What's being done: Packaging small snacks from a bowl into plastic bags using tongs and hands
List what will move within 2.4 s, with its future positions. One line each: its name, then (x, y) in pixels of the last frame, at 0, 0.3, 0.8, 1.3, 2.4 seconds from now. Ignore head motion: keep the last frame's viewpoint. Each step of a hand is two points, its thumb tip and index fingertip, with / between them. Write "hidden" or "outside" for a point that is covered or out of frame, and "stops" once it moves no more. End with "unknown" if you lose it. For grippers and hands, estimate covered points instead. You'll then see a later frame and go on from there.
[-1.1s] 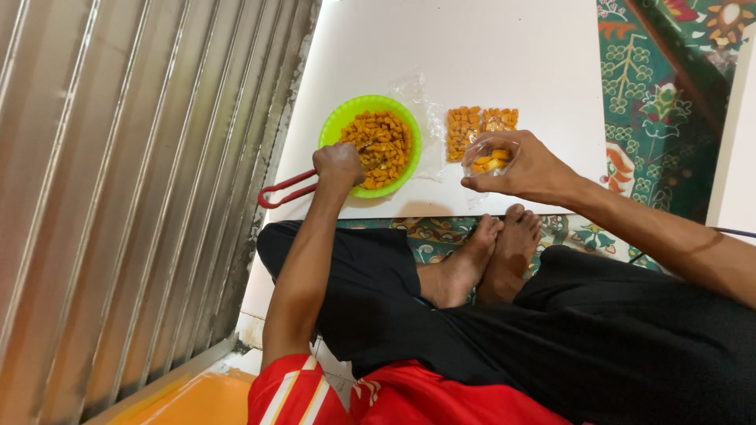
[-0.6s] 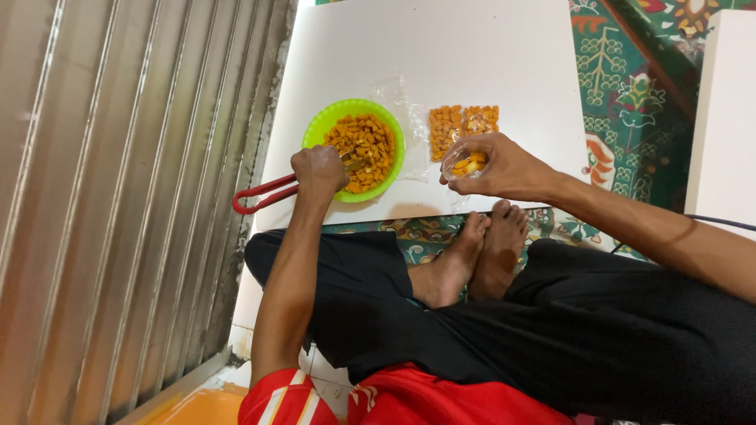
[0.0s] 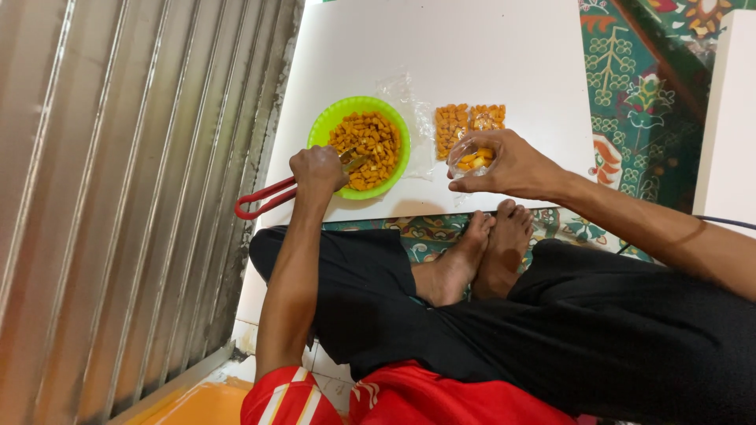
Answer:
red-handled metal tongs: (302, 184) (295, 181) (287, 166) (316, 173) (322, 156)
small bunch of orange snack pieces: hidden hidden (432, 141) (457, 165) (466, 158)
left hand: (340, 176)/(329, 168) (336, 170)/(325, 162) (368, 171)/(377, 149) (398, 199)/(408, 162) (384, 149)/(363, 104)
right hand: (454, 189)/(450, 169) (453, 188)/(450, 168) (445, 192)/(444, 160) (443, 199)/(440, 172) (442, 190)/(439, 170)

